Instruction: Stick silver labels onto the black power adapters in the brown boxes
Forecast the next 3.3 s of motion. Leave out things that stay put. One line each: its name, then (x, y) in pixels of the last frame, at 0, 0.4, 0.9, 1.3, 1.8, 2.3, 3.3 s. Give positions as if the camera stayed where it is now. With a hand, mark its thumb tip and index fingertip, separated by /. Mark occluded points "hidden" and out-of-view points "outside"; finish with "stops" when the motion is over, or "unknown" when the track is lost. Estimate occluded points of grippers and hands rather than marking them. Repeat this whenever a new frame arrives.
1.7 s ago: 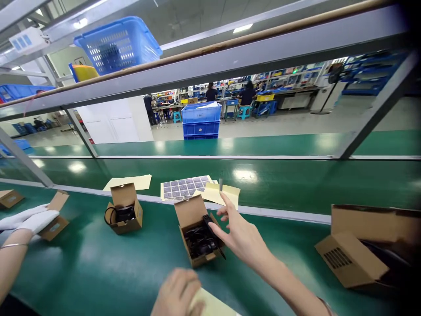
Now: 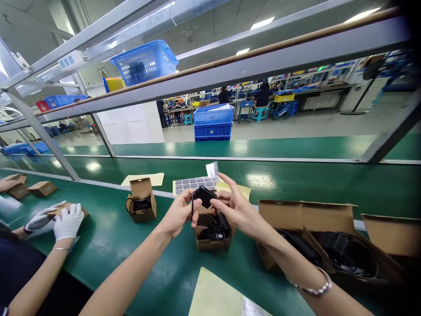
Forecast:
black power adapter with cable: (205, 196) (212, 190) (214, 183) (227, 185) (219, 189) (208, 213) (210, 217)
silver label: (212, 169) (217, 161) (221, 154) (231, 153) (226, 155) (231, 199) (222, 233)
left hand: (203, 198)/(202, 195) (194, 198)/(194, 190) (180, 166)/(177, 178) (189, 133)/(200, 144) (190, 188)/(193, 183) (213, 229)/(204, 206) (221, 250)/(208, 217)
right hand: (215, 196)/(219, 172) (218, 183)/(217, 165) (224, 179)/(224, 159) (234, 181)/(236, 157) (225, 182)/(229, 157) (234, 195)/(235, 194) (221, 217)/(225, 226)

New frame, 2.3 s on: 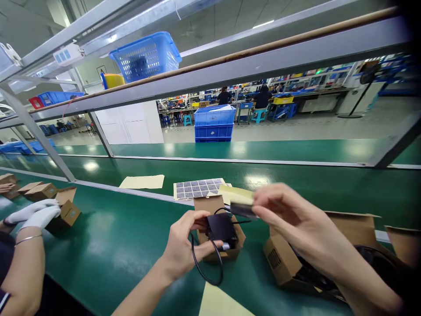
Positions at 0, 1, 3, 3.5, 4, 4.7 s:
yellow sheet of silver labels: (222, 304) (222, 304) outside outside outside outside
black power adapter with cable: (220, 228) (227, 239) (126, 215) stops
silver label: (242, 209) (232, 248) (122, 217) stops
left hand: (223, 244)/(212, 216) (233, 270)/(217, 230) unknown
right hand: (249, 206)/(248, 204) (233, 230)/(237, 241) outside outside outside outside

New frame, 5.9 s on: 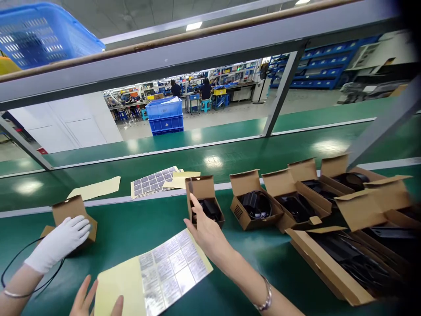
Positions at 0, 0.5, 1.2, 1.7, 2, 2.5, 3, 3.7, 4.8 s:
yellow sheet of silver labels: (187, 282) (179, 273) (175, 284) stops
small brown cardboard box: (205, 206) (194, 210) (192, 211) (192, 211) (192, 211) (192, 211) (192, 211) (192, 211) (91, 223)
black power adapter with cable: (209, 210) (194, 212) (180, 197) (183, 206) (188, 219) (191, 222) (190, 223) (198, 217) (73, 207)
silver label: (191, 188) (197, 177) (187, 153) (187, 179) (189, 216) (188, 221) (187, 221) (198, 216) (70, 207)
right hand: (195, 215)/(193, 192) (211, 202)/(202, 181) (184, 193)/(190, 163) (195, 178)/(196, 177) (192, 205)/(198, 212) (191, 212)/(197, 219) (190, 214)/(196, 221) (193, 231)/(195, 201) unknown

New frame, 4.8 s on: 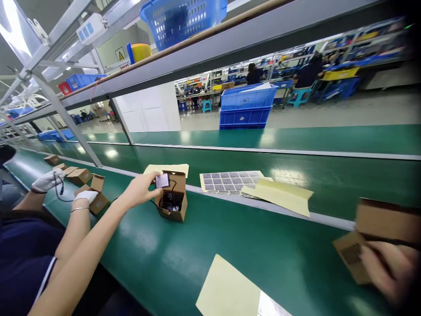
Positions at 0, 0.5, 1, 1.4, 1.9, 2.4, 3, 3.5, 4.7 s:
yellow sheet of silver labels: (237, 294) (237, 294) outside outside outside outside outside outside outside
black power adapter with cable: (163, 181) (171, 198) stops
black power adapter with cable: outside outside outside outside outside outside outside (261, 218) (258, 212)
silver label: (162, 180) (171, 196) stops
silver label: hidden hidden outside outside outside outside outside outside (310, 151)
left hand: (162, 191)/(162, 181) (203, 222)/(206, 210) outside outside outside outside outside (274, 221)/(266, 219) (264, 229)/(256, 202)

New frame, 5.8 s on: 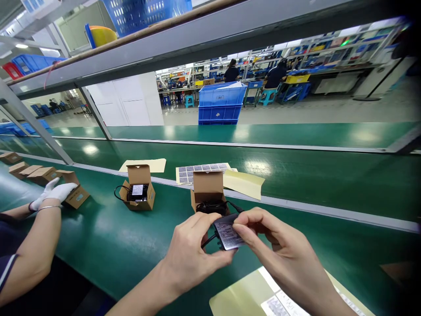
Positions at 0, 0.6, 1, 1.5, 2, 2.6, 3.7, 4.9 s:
yellow sheet of silver labels: (273, 297) (273, 297) (273, 297) (273, 297) (273, 297) (242, 288) outside outside
small brown cardboard box: (138, 191) (138, 191) (138, 191) (138, 191) (110, 193) (75, 195) stops
small brown cardboard box: (209, 198) (209, 198) (209, 198) (208, 199) (178, 193) (146, 188) stops
small brown cardboard box: (405, 276) (405, 276) (405, 276) (405, 276) outside (219, 199) stops
black power adapter with cable: (228, 232) (228, 232) (231, 226) (216, 204) (182, 197) (145, 191) stops
silver label: (229, 233) (228, 232) (232, 227) (215, 203) (181, 197) (142, 190) stops
left hand: (228, 246)/(227, 224) (228, 241)/(227, 217) (226, 234)/(228, 214) (216, 209)/(218, 199) unknown
right hand: (237, 221)/(236, 231) (228, 215)/(224, 212) (223, 230)/(222, 214) (351, 224)/(331, 213) (340, 232)/(352, 224) (236, 305)/(227, 272) outside outside

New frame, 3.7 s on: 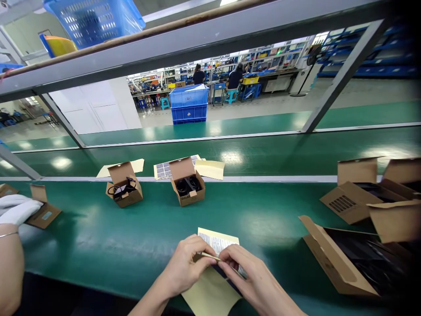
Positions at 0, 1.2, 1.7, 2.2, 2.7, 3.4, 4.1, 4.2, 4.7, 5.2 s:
yellow sheet of silver labels: (214, 272) (226, 262) (224, 252) (219, 247) stops
small brown cardboard box: (187, 185) (187, 185) (187, 185) (188, 184) (182, 179) (182, 179) (182, 179) (182, 179) (182, 187) (184, 188)
black power adapter with cable: (188, 185) (188, 185) (188, 185) (188, 185) (182, 178) (186, 170) (179, 169) (183, 168) (188, 169) (177, 168)
silver label: (222, 271) (229, 276) (230, 270) (204, 159) (185, 156) (189, 155) (169, 153) (174, 152) (191, 151) (182, 151)
left hand: (216, 259)/(219, 264) (221, 265)/(220, 270) (217, 238)/(211, 248) (180, 183)/(181, 180) (176, 178)/(178, 176) (190, 169)/(187, 163) (179, 165)/(180, 165) (178, 174)/(178, 171) (179, 186)/(174, 185) (180, 177)/(180, 164)
right hand: (220, 260)/(223, 269) (234, 262)/(233, 270) (246, 267)/(237, 268) (199, 179)/(201, 159) (188, 178)/(190, 157) (190, 181)/(193, 159) (186, 169)/(176, 154) (187, 167)/(179, 153) (193, 161)/(196, 153) (184, 161)/(188, 154)

